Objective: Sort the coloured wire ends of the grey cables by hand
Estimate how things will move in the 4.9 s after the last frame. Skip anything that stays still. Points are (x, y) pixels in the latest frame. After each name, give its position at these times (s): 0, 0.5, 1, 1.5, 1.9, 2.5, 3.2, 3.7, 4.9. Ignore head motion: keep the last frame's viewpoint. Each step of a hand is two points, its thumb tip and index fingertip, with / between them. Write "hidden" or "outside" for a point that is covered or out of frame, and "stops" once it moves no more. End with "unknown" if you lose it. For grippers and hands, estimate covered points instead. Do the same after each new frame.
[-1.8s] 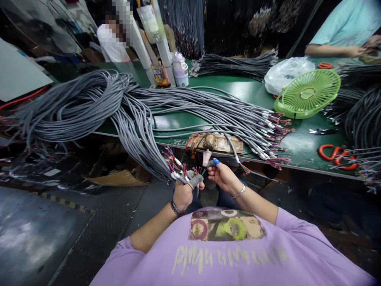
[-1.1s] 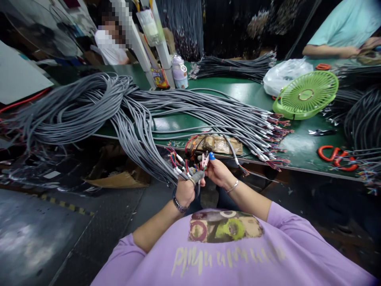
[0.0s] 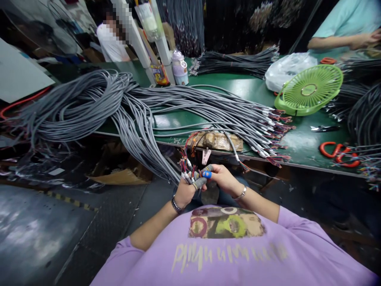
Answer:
bundle of grey cables with coloured wire ends: (142, 143) (141, 144) (142, 142) (141, 144) (141, 148) (139, 166) (123, 174) (138, 158) (144, 145)
left hand: (207, 179)/(206, 186) (199, 169)/(200, 176) (205, 169)/(204, 173) (200, 174)/(200, 178) (199, 178)/(200, 177) (199, 201)/(197, 185) (128, 219)/(139, 208) (202, 187)/(203, 181) (203, 179)/(203, 183)
right hand: (203, 174)/(203, 175) (212, 150)/(204, 160) (210, 146)/(200, 154) (217, 152)/(209, 162) (213, 163)/(208, 169) (189, 204)/(183, 197) (206, 199)/(201, 195) (199, 203)/(198, 203) (204, 177)/(205, 179)

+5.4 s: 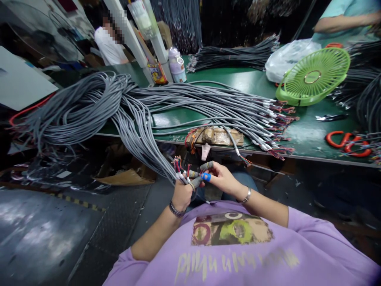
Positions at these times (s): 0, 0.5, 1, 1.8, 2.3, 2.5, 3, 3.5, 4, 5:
left hand: (204, 178)/(202, 180) (205, 179)/(203, 179) (204, 178)/(204, 182) (201, 174)/(200, 178) (201, 177)/(199, 181) (200, 178)/(199, 184) (203, 179)/(201, 185) (200, 174)/(199, 181) (200, 171)/(200, 173) (202, 164)/(201, 168)
right hand: (202, 176)/(202, 172) (201, 173)/(203, 174) (204, 171)/(205, 173) (201, 179)/(203, 181) (202, 173)/(202, 172) (203, 174)/(202, 174) (203, 173)/(205, 175) (203, 175)/(205, 175) (213, 152)/(207, 162) (209, 142)/(201, 151)

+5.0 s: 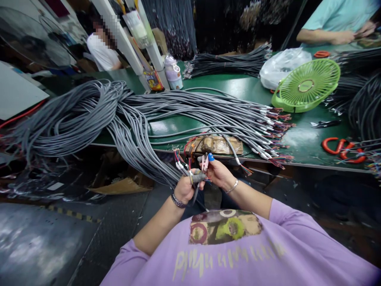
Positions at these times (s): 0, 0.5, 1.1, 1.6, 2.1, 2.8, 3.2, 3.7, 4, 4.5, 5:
bundle of grey cables with coloured wire ends: (138, 151) (137, 152) (137, 151) (136, 152) (137, 152) (137, 155) (137, 155) (139, 158) stops
left hand: (203, 175)/(202, 178) (203, 182)/(202, 185) (205, 176)/(204, 181) (201, 179)/(200, 183) (202, 178)/(201, 182) (204, 175)/(203, 180) (206, 175)/(206, 182) (205, 183)/(205, 188) (211, 191)/(209, 195) (208, 186)/(205, 189) (205, 185)/(203, 187)
right hand: (209, 152)/(201, 161) (210, 155)/(201, 163) (209, 152)/(201, 162) (209, 155)/(202, 162) (207, 157)/(202, 163) (209, 153)/(202, 161) (210, 152)/(203, 161) (209, 171)/(206, 176) (203, 186)/(204, 186) (211, 181)/(209, 183) (203, 181)/(207, 183)

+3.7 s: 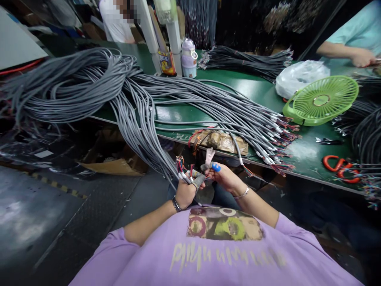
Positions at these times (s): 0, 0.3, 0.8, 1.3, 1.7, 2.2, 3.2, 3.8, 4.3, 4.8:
left hand: (205, 177)/(204, 182) (210, 185)/(207, 189) (208, 180)/(204, 183) (205, 178)/(202, 181) (202, 175)/(199, 178) (202, 176)/(200, 181) (210, 169)/(206, 173) (206, 171)/(203, 175) stops
right hand: (212, 165)/(206, 170) (204, 179)/(203, 180) (212, 176)/(208, 177) (204, 175)/(207, 177) (205, 171)/(205, 175) (213, 164)/(214, 169) (215, 146)/(205, 154) (213, 150)/(207, 156) (212, 146)/(206, 154) (215, 146)/(205, 154)

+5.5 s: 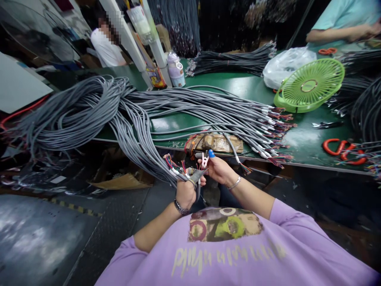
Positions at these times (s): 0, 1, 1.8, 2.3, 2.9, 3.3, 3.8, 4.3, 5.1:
left hand: (201, 171)/(200, 174) (201, 178)/(200, 181) (203, 174)/(203, 175) (204, 176)/(202, 177) (206, 186)/(203, 191) (209, 190)/(205, 193) (207, 188)/(205, 190) (197, 180)/(196, 184) (201, 183)/(199, 186)
right hand: (208, 149)/(201, 159) (207, 156)/(204, 161) (209, 151)/(202, 160) (212, 150)/(203, 159) (206, 182)/(209, 183) (206, 180)/(209, 183) (202, 182)/(205, 183) (198, 177)/(202, 179) (196, 178)/(200, 181)

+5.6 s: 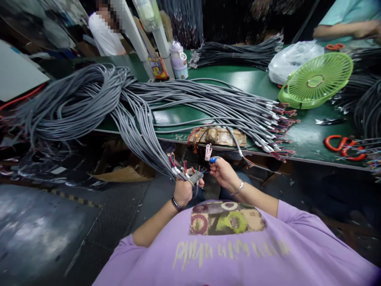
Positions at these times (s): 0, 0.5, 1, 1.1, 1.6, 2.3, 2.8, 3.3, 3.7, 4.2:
left hand: (202, 173)/(201, 176) (205, 166)/(202, 169) (209, 164)/(206, 167) (210, 164)/(207, 168) (207, 168)/(205, 173) (210, 164)/(208, 166) (205, 167)/(204, 172) (206, 163)/(205, 169) (207, 164)/(206, 169) (213, 178)/(210, 182)
right hand: (210, 161)/(212, 164) (209, 149)/(207, 158) (212, 143)/(204, 152) (213, 142)/(204, 152) (211, 146)/(204, 153) (212, 143)/(200, 154) (212, 145)/(206, 152) (210, 145)/(206, 151) (214, 146)/(207, 154) (206, 172)/(205, 174)

